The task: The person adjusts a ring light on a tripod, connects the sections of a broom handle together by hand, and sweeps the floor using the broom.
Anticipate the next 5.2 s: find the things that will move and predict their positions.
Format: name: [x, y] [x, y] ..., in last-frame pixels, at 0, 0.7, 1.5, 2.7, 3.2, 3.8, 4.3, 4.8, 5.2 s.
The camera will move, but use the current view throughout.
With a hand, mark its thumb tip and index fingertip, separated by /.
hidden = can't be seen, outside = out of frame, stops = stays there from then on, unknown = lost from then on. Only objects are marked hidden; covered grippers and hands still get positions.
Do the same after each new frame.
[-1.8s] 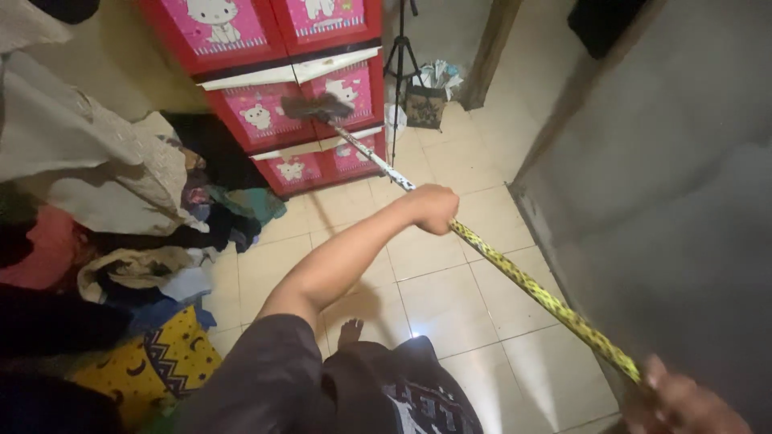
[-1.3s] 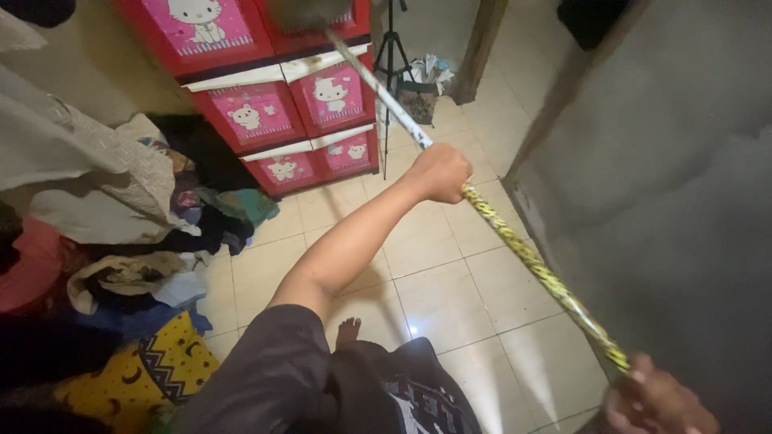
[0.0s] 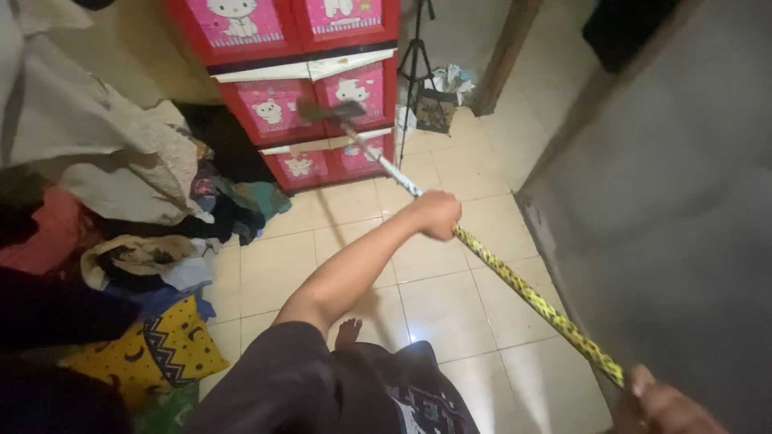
broom with yellow leopard-print handle: [462, 234] [388, 190] [412, 199] [428, 213] [405, 178] [412, 195] [415, 228] [423, 244] [429, 209]
left hand: [444, 228]/[444, 227] [377, 186]/[377, 185] [395, 194]/[393, 191] [412, 207]/[410, 205] [404, 155]/[394, 164] [398, 191]/[398, 185] [396, 223]/[394, 221] [406, 243]/[406, 243] [432, 204]/[424, 208]
right hand: [692, 426]/[668, 423] [572, 371]/[557, 370] [676, 415]/[651, 414] [630, 402]/[622, 417] [616, 410]/[608, 416] [636, 416]/[616, 417] [660, 419]/[633, 421] [620, 403]/[600, 410] [583, 376]/[563, 383]

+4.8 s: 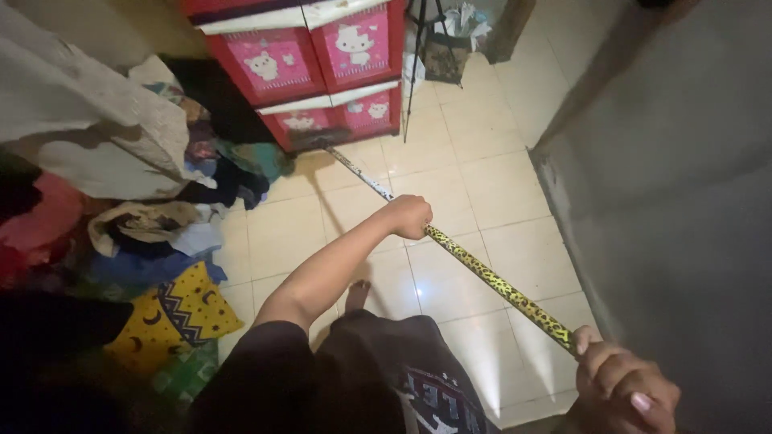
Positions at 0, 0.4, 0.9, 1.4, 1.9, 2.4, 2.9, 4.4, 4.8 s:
broom with yellow leopard-print handle: [434, 233] [440, 197] [451, 225] [453, 187] [432, 174] [398, 155] [417, 173] [411, 164] [412, 160]
left hand: [416, 229]/[416, 229] [442, 187]/[434, 191] [452, 242]/[446, 235] [466, 191]/[446, 196] [430, 183]/[424, 185] [408, 157]/[396, 164] [433, 175]/[423, 179] [417, 161]/[415, 161] [420, 158]/[412, 169]
right hand: [644, 403]/[622, 406] [607, 378]/[584, 381] [604, 358]/[596, 360] [576, 210]/[557, 241] [456, 139]/[461, 166] [406, 157]/[419, 168] [418, 186]/[444, 202] [411, 171]/[441, 182] [439, 183]/[458, 196]

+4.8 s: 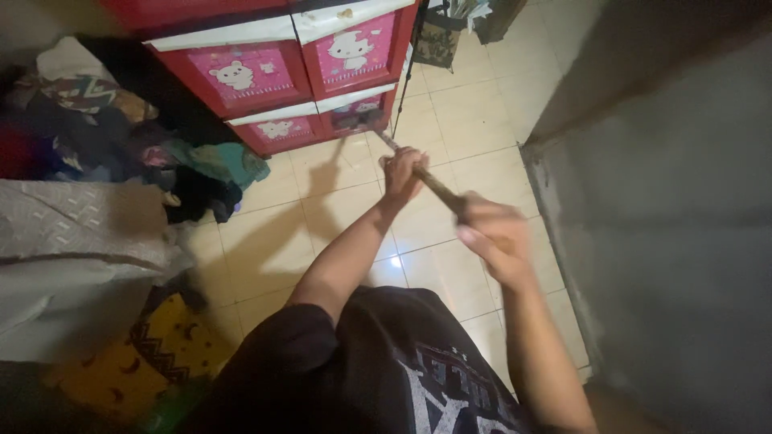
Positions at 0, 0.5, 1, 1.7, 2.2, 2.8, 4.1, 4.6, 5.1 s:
broom with yellow leopard-print handle: [422, 174] [425, 173] [450, 191] [437, 183] [440, 182] [451, 205] [405, 197] [385, 181] [366, 180]
left hand: [427, 157]/[418, 168] [430, 163]/[419, 171] [453, 170]/[446, 176] [434, 175]/[427, 178] [427, 180]/[430, 178] [448, 203]/[443, 206] [413, 200]/[400, 194] [397, 165]/[382, 174] [366, 170]/[356, 174]
right hand: [462, 235]/[480, 246] [474, 266]/[500, 274] [556, 320]/[572, 318] [474, 245]/[497, 252] [507, 255]/[517, 265] [516, 283]/[529, 296] [538, 254]/[531, 270] [457, 320]/[487, 326] [393, 260]/[420, 269]

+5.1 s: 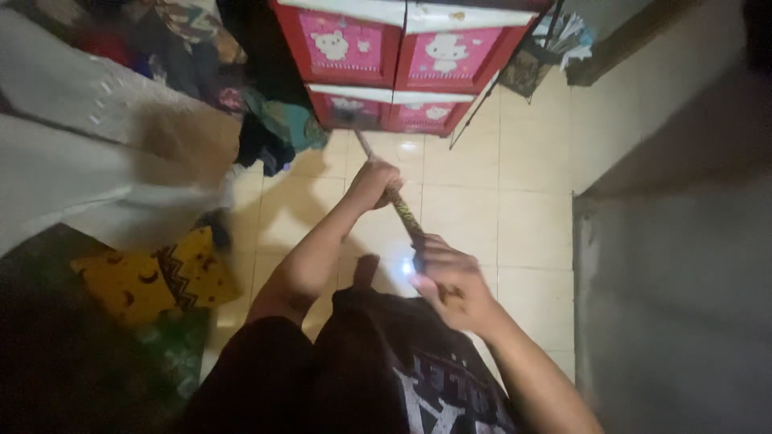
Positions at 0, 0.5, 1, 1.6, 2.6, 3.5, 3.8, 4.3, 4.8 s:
broom with yellow leopard-print handle: [394, 197] [390, 195] [408, 203] [406, 202] [400, 194] [414, 206] [394, 199] [379, 196] [439, 209]
left hand: [397, 185]/[387, 188] [394, 179]/[388, 185] [411, 196]/[407, 197] [408, 192]/[403, 197] [403, 179]/[396, 184] [421, 200]/[412, 203] [393, 186]/[392, 188] [383, 184]/[375, 191] [435, 194]/[438, 201]
right hand: [412, 279]/[439, 292] [396, 279]/[421, 287] [458, 287]/[481, 309] [430, 285]/[455, 297] [411, 241]/[439, 252] [450, 297]/[478, 310] [408, 255]/[430, 264] [394, 245]/[414, 254] [531, 354]/[538, 362]

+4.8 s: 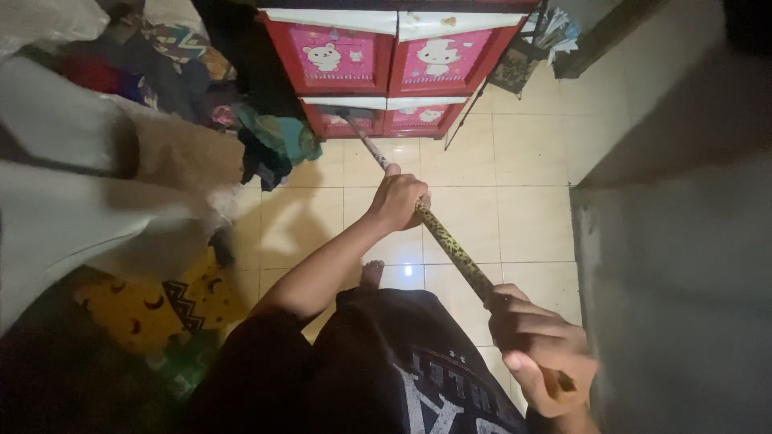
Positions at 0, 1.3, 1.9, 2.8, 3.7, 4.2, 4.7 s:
broom with yellow leopard-print handle: [423, 213] [383, 217] [391, 185] [413, 216] [410, 210] [415, 223] [395, 200]
left hand: [422, 199]/[424, 206] [388, 198]/[385, 209] [386, 185]/[384, 182] [410, 212]/[407, 211] [403, 210]/[403, 208] [410, 209]/[404, 218] [395, 192]/[389, 194]
right hand: [508, 355]/[515, 363] [440, 368]/[486, 367] [420, 219]/[437, 240] [490, 304]/[507, 322] [467, 265]/[481, 288] [502, 269]/[502, 275] [480, 215]/[471, 231]

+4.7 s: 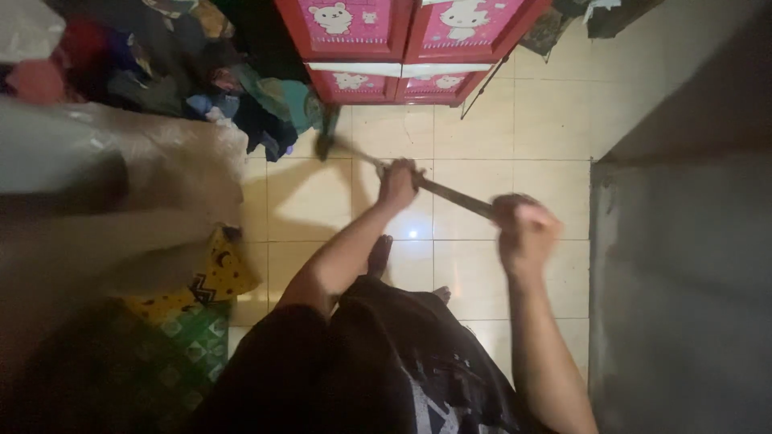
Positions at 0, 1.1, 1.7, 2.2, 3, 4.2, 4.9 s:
broom with yellow leopard-print handle: [423, 183] [398, 211] [426, 255] [480, 263] [497, 228] [487, 225] [515, 191]
left hand: [421, 173]/[414, 174] [402, 204]/[391, 207] [418, 243]/[407, 248] [478, 268]/[457, 268] [477, 256]/[464, 245] [462, 231]/[473, 231] [488, 199]/[493, 196]
right hand: [520, 206]/[508, 223] [487, 256]/[477, 252] [524, 303]/[516, 318] [574, 353]/[571, 386] [631, 312]/[602, 325] [552, 263]/[536, 260] [589, 224]/[570, 223]

